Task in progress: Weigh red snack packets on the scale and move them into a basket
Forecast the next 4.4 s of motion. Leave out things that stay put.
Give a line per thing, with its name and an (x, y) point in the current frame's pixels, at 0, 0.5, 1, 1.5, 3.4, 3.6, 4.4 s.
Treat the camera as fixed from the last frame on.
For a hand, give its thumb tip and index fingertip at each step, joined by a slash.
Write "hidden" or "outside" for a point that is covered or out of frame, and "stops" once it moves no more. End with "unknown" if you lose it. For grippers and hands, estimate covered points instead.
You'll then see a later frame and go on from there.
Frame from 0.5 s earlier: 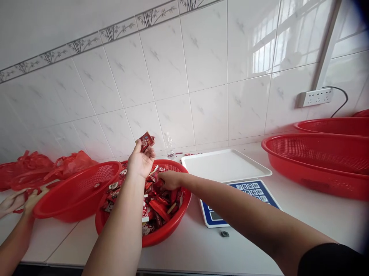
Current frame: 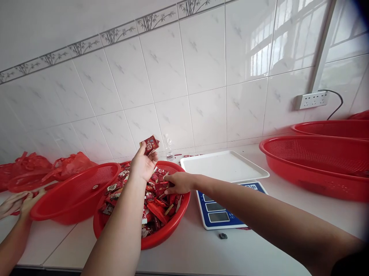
dark red snack packet: (150, 144) (152, 145) (169, 152) (174, 156) (218, 176) stops
red snack packet with dark label: hidden (183, 162) (198, 167) stops
red snack packet: (167, 184) (182, 148) (209, 155) (201, 167) (217, 166) stops
left hand: (145, 142)/(152, 141) (146, 141)/(152, 141) (166, 147)/(165, 150) (173, 151)/(173, 154) unknown
right hand: (165, 194)/(164, 185) (179, 155)/(183, 156) (206, 158)/(209, 158) (204, 176)/(195, 170) (229, 170)/(225, 172) (231, 170)/(226, 172) (227, 173)/(223, 177)

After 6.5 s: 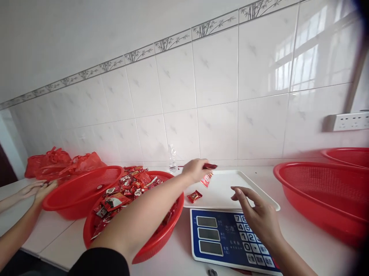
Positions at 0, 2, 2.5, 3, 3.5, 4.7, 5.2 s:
left hand: (212, 171)/(210, 169) (105, 164)/(106, 160) (168, 217)/(179, 199) (169, 208)/(170, 207) (161, 218)/(171, 218) (170, 206)/(175, 190) (168, 202)/(175, 196)
right hand: (236, 190)/(232, 193) (229, 193)/(225, 196) (230, 192)/(226, 195) (227, 194)/(223, 198) stops

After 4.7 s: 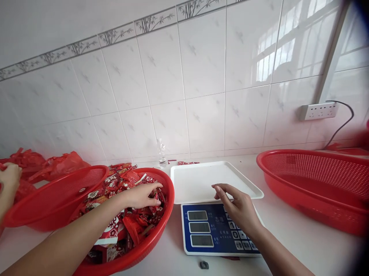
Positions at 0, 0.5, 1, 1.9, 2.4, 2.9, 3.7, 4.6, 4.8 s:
red packet with white lettering: hidden hidden hidden hidden hidden hidden (167, 175) (189, 194) (189, 194)
left hand: (159, 205)/(164, 187) (157, 200)/(165, 193) (159, 193)/(160, 194) (163, 189)/(166, 189) (161, 225)/(167, 204) (152, 194)/(152, 190) (174, 172)/(173, 170) (194, 181)/(191, 171) (195, 185)/(187, 172)

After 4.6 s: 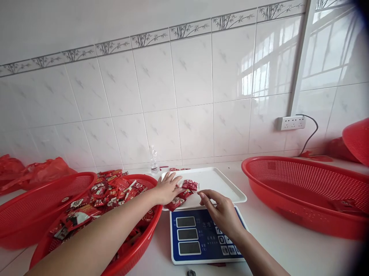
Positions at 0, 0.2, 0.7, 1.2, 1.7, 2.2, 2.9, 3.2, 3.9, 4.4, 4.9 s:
red and white snack packet: (190, 186) (190, 186) (190, 186) (190, 186) (190, 186) (190, 186) (187, 187) (190, 184) (202, 186) (196, 188) (196, 187)
left hand: (183, 187)/(182, 177) (184, 191)/(177, 179) (179, 192)/(179, 182) (176, 194)/(178, 192) (182, 201)/(181, 182) (186, 198)/(184, 180) (183, 189)/(186, 182) (189, 187)/(191, 182) (189, 186)/(190, 181) (177, 191)/(178, 186) (147, 229)/(151, 209)
right hand: (201, 194)/(197, 198) (201, 194)/(197, 198) (202, 193)/(196, 196) (201, 192)/(197, 199) (202, 192)/(198, 198) (204, 191)/(199, 197) (204, 192)/(198, 195) (204, 192)/(199, 196) (210, 185)/(207, 184) (206, 192)/(202, 186) (201, 194)/(198, 191)

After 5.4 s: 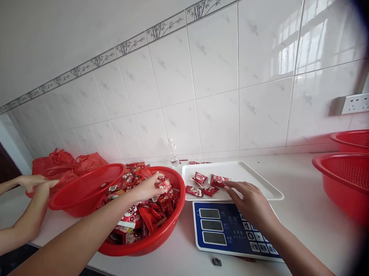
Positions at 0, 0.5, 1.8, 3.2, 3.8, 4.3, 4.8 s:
small red and white packet: (199, 179) (199, 179) (199, 179) (203, 173) (203, 172) hidden hidden
red packet with white lettering: (194, 191) (194, 191) (194, 191) (194, 191) (194, 191) (194, 191) (193, 183)
left hand: (165, 191)/(166, 178) (168, 217)/(171, 205) (168, 215)/(172, 212) (207, 178)/(206, 173) (201, 175)/(206, 175) (169, 178)/(167, 177) (171, 196)/(173, 183)
right hand: (226, 187)/(222, 185) (226, 187)/(222, 185) (230, 184)/(224, 184) (231, 184)/(225, 184) (233, 184)/(225, 183) (215, 190)/(216, 176) (191, 189)/(192, 182)

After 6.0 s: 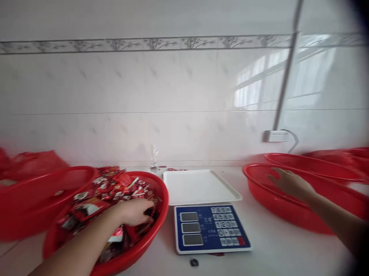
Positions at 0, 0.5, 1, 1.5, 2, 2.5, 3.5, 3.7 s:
orange-red snack packet: hidden hidden hidden hidden hidden hidden (176, 183) (188, 196)
left hand: (149, 221)/(154, 218) (149, 225)/(149, 225) (151, 230)/(154, 223) unknown

